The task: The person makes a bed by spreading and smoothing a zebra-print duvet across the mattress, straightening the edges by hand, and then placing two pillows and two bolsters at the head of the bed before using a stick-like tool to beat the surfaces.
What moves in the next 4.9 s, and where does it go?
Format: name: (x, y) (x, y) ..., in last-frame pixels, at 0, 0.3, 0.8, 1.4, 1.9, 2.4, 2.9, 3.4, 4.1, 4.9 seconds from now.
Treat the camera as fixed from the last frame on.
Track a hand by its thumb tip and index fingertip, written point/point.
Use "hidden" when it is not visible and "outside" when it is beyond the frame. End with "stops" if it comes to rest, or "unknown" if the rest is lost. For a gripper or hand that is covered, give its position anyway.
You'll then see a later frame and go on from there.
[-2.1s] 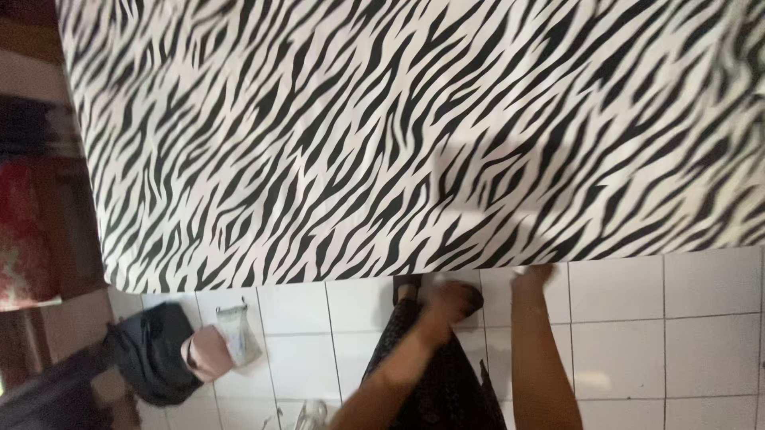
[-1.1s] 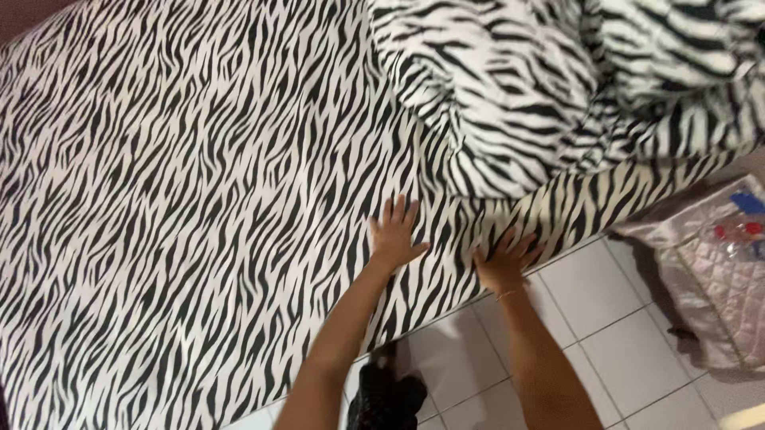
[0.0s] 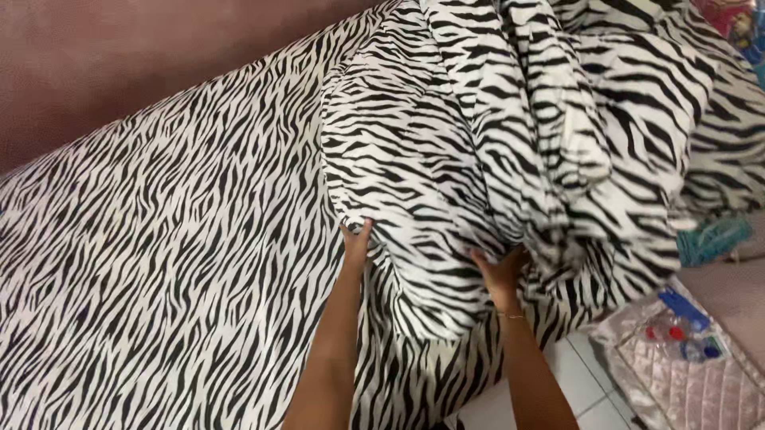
zebra-print duvet: (502, 161) (491, 170) (457, 214) (171, 263) (140, 251) outside (168, 284) (98, 312) (101, 302) (24, 342)
left hand: (371, 223)/(343, 226) (382, 228)/(382, 230) (282, 229)/(289, 219) (115, 347)/(31, 366) (146, 318)/(135, 301) outside (120, 424)/(93, 400) outside outside outside
right hand: (481, 251)/(520, 243) (464, 266)/(478, 259) (458, 252)/(466, 258) (245, 289)/(263, 283) (291, 212)/(301, 215) (128, 177)/(128, 152) (353, 279)/(388, 259) (335, 275)/(359, 249) (340, 275)/(371, 260) (302, 121)/(326, 105)

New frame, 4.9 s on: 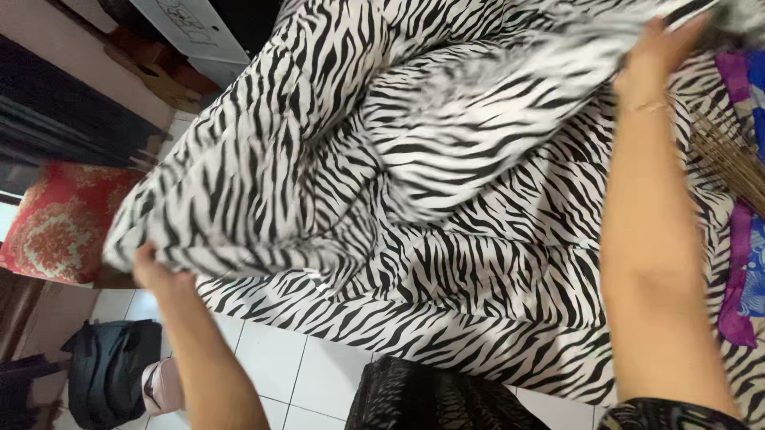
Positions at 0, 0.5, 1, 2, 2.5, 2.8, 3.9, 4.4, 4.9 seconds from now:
zebra-print duvet: (394, 161) (440, 159) (428, 178) (445, 174) (450, 185) (478, 176) (396, 153) (342, 98) (327, 51)
left hand: (150, 239)/(157, 222) (258, 259)/(216, 297) (248, 307)/(253, 289) (256, 316)/(257, 301) (319, 355)/(328, 373) (355, 343)/(340, 335) (164, 269)/(163, 257) (82, 162)/(100, 159) (81, 87)/(112, 93)
right hand: (659, 11)/outside (533, 139)/(583, 148) (598, 92)/(619, 106) (555, 260)/(592, 291) (666, 140)/(721, 149) (559, 228)/(613, 228) (328, 122)/(343, 102) (271, 68)/(279, 54) (279, 45)/(288, 35)

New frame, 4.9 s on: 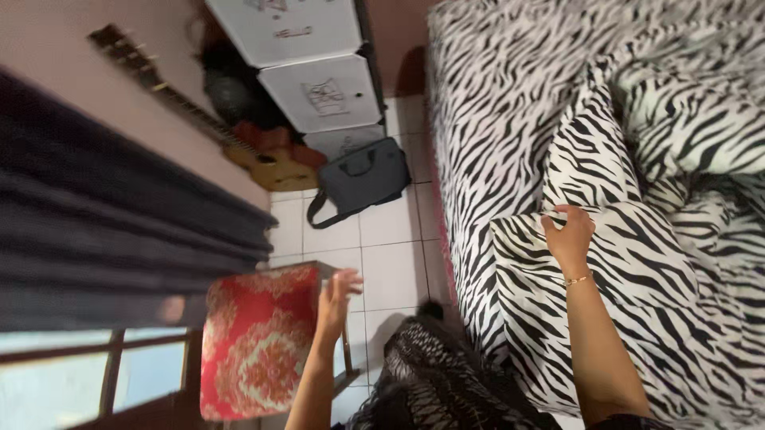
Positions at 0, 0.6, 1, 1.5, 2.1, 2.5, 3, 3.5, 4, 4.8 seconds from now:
zebra-print duvet: (646, 245) (649, 180) (605, 220) (526, 173) (516, 166) (511, 189) (507, 201) (502, 145) (508, 141) (494, 162)
left hand: (337, 277)/(354, 275) (462, 137)/(466, 148) (562, 128)/(557, 118) (427, 35)/(436, 39) (441, 18)/(451, 30) (389, 171)/(398, 180) (466, 105)/(472, 89) outside (428, 112)/(446, 76) (405, 171)/(436, 177)
right hand: (543, 218)/(556, 210) (529, 193)/(548, 184) (482, 202)/(518, 203) (488, 278)/(519, 298) (476, 192)/(501, 215) (447, 195)/(474, 213) (439, 259)/(450, 288) (470, 221)/(478, 236) (442, 260)/(446, 294) (391, 270)/(405, 299)

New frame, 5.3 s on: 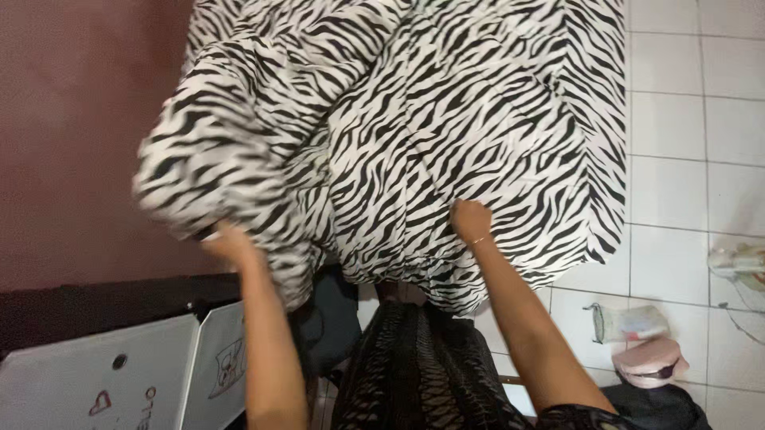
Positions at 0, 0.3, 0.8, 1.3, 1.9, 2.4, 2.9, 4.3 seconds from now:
zebra-print duvet: (377, 143) (380, 143) (393, 155) (402, 152) (419, 158) (418, 147) (418, 146) (202, 197)
left hand: (215, 220)/(204, 223) (299, 221)/(267, 213) (357, 251)/(335, 208) (371, 236)/(377, 222) (435, 252)/(435, 243) (397, 295)/(399, 293) (390, 265)/(402, 220) outside
right hand: (448, 207)/(463, 204) (559, 194)/(558, 197) (535, 182)/(586, 164) (619, 213)/(623, 217) (571, 252)/(598, 239) (561, 242)/(565, 251) (535, 210)/(549, 189) (260, 41)/outside

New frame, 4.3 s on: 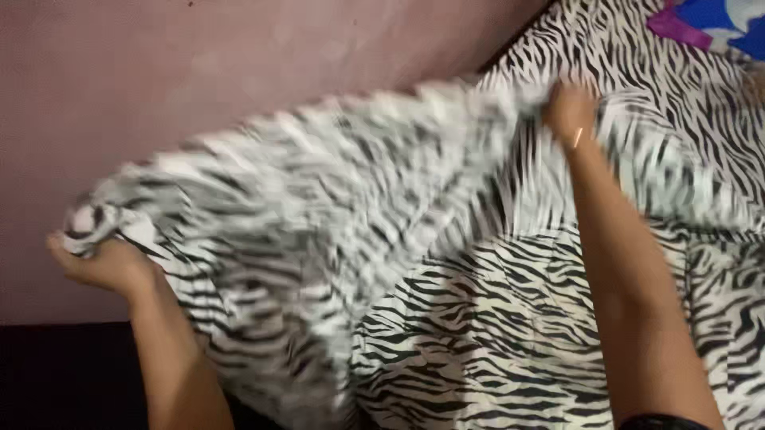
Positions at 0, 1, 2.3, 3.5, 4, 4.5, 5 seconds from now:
zebra-print duvet: (418, 263) (497, 242) (549, 358) outside (661, 426) outside outside
left hand: (59, 239)/(81, 221) (298, 256)/(279, 251) outside outside outside outside outside
right hand: (529, 159)/(548, 108) (508, 212)/(514, 179) outside outside outside outside outside

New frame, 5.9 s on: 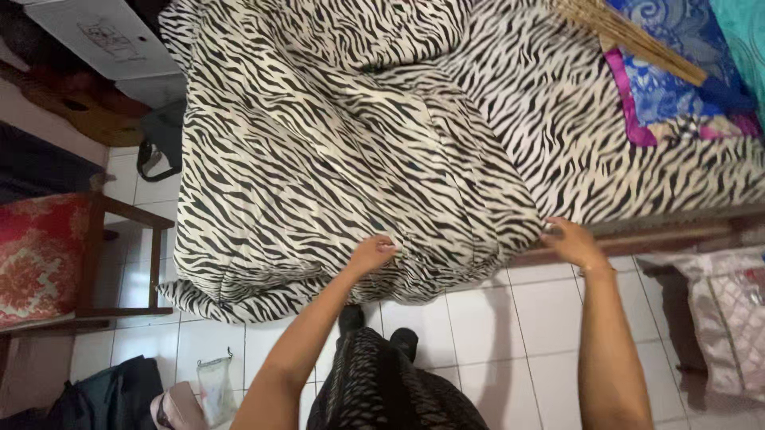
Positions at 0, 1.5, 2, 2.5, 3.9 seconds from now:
zebra-print duvet: (341, 155) (337, 25) (333, 35) (343, 63) (386, 92)
left hand: (396, 250)/(390, 242) (465, 106)/(437, 97) (454, 30)/(443, 40) (481, 69)/(470, 55) (263, 202)/(250, 198)
right hand: (543, 237)/(547, 220) (497, 143)/(503, 153) (522, 115)/(526, 119) (505, 108)/(513, 122) (340, 140)/(337, 126)

